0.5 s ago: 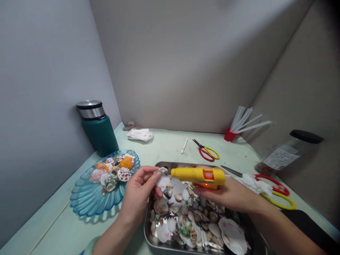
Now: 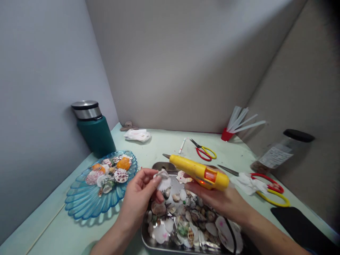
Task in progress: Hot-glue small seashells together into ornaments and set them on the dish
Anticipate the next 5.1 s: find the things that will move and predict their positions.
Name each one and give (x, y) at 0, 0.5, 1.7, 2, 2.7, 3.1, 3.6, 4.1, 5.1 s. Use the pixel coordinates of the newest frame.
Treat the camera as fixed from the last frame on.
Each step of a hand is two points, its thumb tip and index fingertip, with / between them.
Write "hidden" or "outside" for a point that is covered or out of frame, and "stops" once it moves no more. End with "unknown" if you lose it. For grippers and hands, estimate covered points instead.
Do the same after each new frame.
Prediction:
yellow hot glue gun: (201, 173) (191, 182) (183, 201) (184, 201) (184, 203) (184, 205) (184, 205) (183, 201) (182, 202)
white and purple scallop shell: (164, 182) (176, 196) (157, 178) stops
small metal clip: (160, 174) (174, 188) (154, 171) (154, 171) (154, 171) (154, 172) (154, 172) (153, 169) (152, 169)
left hand: (162, 176)/(158, 175) (177, 192)/(171, 190) (157, 174)/(156, 172) (156, 173)/(154, 172) (155, 175)/(154, 171) (155, 176)/(154, 172) (156, 176)/(155, 173) (153, 173)/(153, 170) (151, 171)/(151, 170)
right hand: (187, 185)/(188, 180) (181, 193)/(185, 188) (181, 203)/(181, 196) (181, 201)/(181, 194) (180, 204)/(182, 195) stops

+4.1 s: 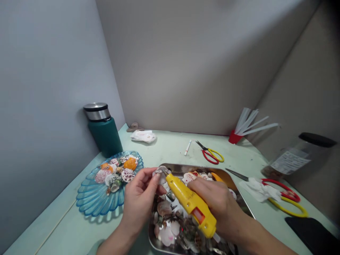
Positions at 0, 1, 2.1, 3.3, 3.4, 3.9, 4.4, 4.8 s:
yellow hot glue gun: (191, 204) (190, 205) (188, 187) stops
white and purple scallop shell: (162, 178) (163, 178) (170, 186) (181, 192) (181, 191) (179, 196) (177, 215) (177, 215)
small metal clip: (160, 170) (159, 170) (167, 177) (172, 183) (172, 182) (169, 181) (175, 189) (180, 193)
left hand: (161, 174)/(160, 171) (158, 172)/(159, 171) (169, 178)/(164, 178) (173, 184)/(171, 185) (172, 184)/(171, 184) (169, 183)/(166, 184) (176, 189)/(174, 191) (181, 194)/(178, 196)
right hand: (188, 205)/(189, 198) (187, 206)/(189, 200) (196, 196)/(192, 184) (190, 192)/(195, 202) (191, 192)/(196, 201) (191, 198)/(193, 207) (184, 201)/(183, 198) (187, 198)/(186, 203)

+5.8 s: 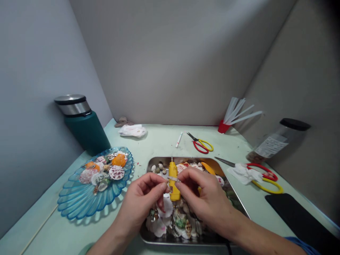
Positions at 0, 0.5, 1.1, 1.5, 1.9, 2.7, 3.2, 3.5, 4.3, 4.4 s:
yellow hot glue gun: (174, 181) (174, 181) (174, 181) (174, 181) (174, 181) (176, 183) (193, 167) (185, 189) (184, 195) (184, 195)
small metal clip: (172, 178) (171, 180) (171, 180) (171, 180) (170, 183) (157, 174) (156, 173) (155, 171) (153, 169) (153, 169)
left hand: (168, 184)/(166, 187) (164, 180)/(170, 184) (167, 183)/(166, 192) (166, 180)/(167, 186) (170, 186)/(167, 182) (159, 174)/(156, 175) (158, 172)/(154, 174) (156, 172)/(152, 174) (148, 173)/(151, 171) (147, 173)/(151, 171)
right hand: (179, 183)/(180, 188) (179, 183)/(179, 188) (178, 183)/(179, 188) (178, 184)/(178, 187) (178, 186)/(177, 191) (188, 194)/(183, 181) (190, 183)/(185, 164) (182, 195)/(181, 190) (179, 199)/(182, 194) (179, 199)/(181, 194)

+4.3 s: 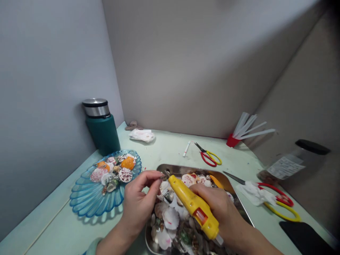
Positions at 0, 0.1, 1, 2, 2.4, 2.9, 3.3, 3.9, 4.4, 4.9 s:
yellow hot glue gun: (195, 207) (195, 207) (195, 215) (196, 210) (194, 210) (192, 211) (192, 210) (191, 212) stops
right hand: (189, 211)/(192, 206) (189, 211)/(191, 206) (188, 218)/(192, 213) (190, 213)/(195, 211) (189, 212)/(195, 210) (188, 210)/(192, 208) (187, 210)/(193, 209) (185, 211)/(190, 206) (186, 212)/(191, 208) (185, 215)/(189, 208)

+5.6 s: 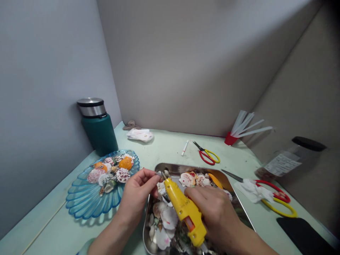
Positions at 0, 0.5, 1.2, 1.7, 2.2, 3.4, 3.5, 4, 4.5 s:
yellow hot glue gun: (186, 211) (184, 212) (197, 204) (185, 190) stops
white and purple scallop shell: (169, 218) (169, 218) (169, 218) (168, 218) (173, 202) stops
small metal clip: (160, 174) (160, 174) (161, 175) (163, 178) (163, 178) (167, 185) (167, 185) (168, 187) (169, 189)
left hand: (162, 177)/(159, 179) (163, 177)/(159, 181) (163, 177)/(159, 178) (166, 180)/(162, 181) (166, 178)/(162, 179) (168, 187)/(166, 186) (168, 187)/(167, 187) (168, 189)/(168, 190) (168, 190)/(170, 191)
right hand: (185, 210)/(188, 205) (185, 209)/(187, 202) (211, 213)/(207, 200) (174, 229)/(176, 224) (183, 205)/(182, 211) (176, 201)/(176, 205) (176, 202)/(176, 206) (177, 202)/(176, 208) (178, 202)/(177, 209)

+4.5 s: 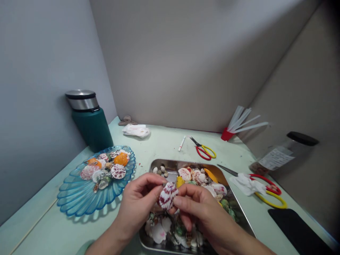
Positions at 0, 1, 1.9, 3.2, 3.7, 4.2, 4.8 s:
white and purple scallop shell: (168, 196) (180, 179) (169, 195) (170, 192) (170, 191) (171, 191) (171, 194)
small metal clip: (165, 184) (164, 174) (168, 184) (169, 188) (169, 189) (171, 190) (173, 190)
left hand: (163, 186)/(165, 186) (160, 176)/(166, 176) (175, 191)/(178, 195) (175, 191)/(180, 190) (173, 191)/(178, 191) (175, 192)/(181, 191) (178, 196)/(184, 194)
right hand: (173, 197)/(173, 204) (189, 190)/(185, 188) (181, 195)/(178, 193) (181, 194)/(182, 203) (181, 197)/(180, 203) (183, 197)/(181, 200) (184, 196)/(180, 198)

